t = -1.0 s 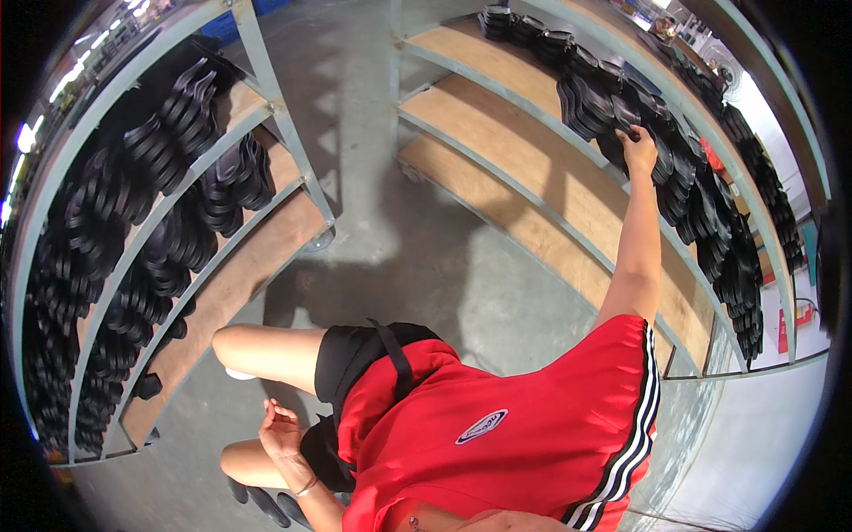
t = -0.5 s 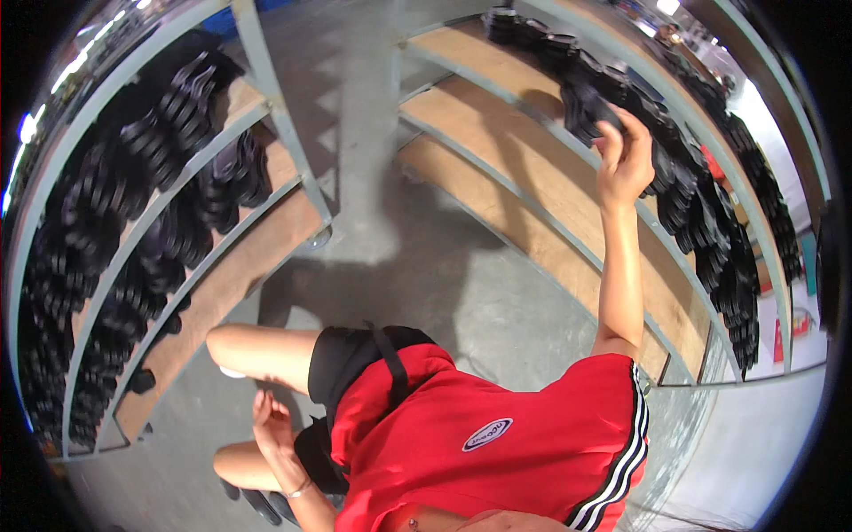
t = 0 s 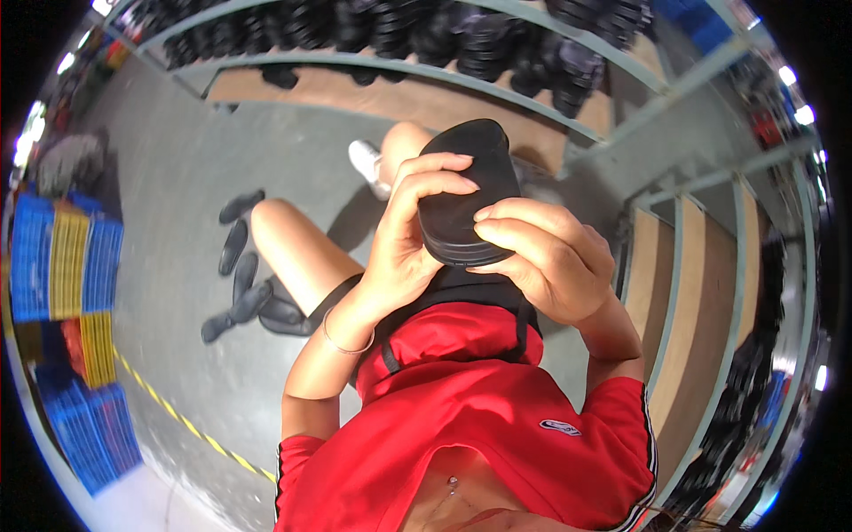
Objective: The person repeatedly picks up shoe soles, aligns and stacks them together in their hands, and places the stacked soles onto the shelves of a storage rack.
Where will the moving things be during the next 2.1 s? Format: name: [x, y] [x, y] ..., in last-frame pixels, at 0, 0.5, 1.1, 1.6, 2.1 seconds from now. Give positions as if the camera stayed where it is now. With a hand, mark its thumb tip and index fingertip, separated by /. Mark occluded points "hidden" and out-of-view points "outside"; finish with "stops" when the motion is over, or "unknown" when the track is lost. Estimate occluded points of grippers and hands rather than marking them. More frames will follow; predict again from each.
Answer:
stack of black shoe soles: [469, 190] [404, 179] [392, 172] [349, 193] [269, 331]
left hand: [489, 254]/[471, 189] [435, 224]/[411, 176] [429, 214]/[410, 177] [393, 247]/[375, 215] [284, 329]/[253, 340]
right hand: [478, 265]/[490, 229] [430, 234]/[425, 201] [440, 227]/[426, 204] [446, 227]/[434, 218] [390, 237]/[373, 215]

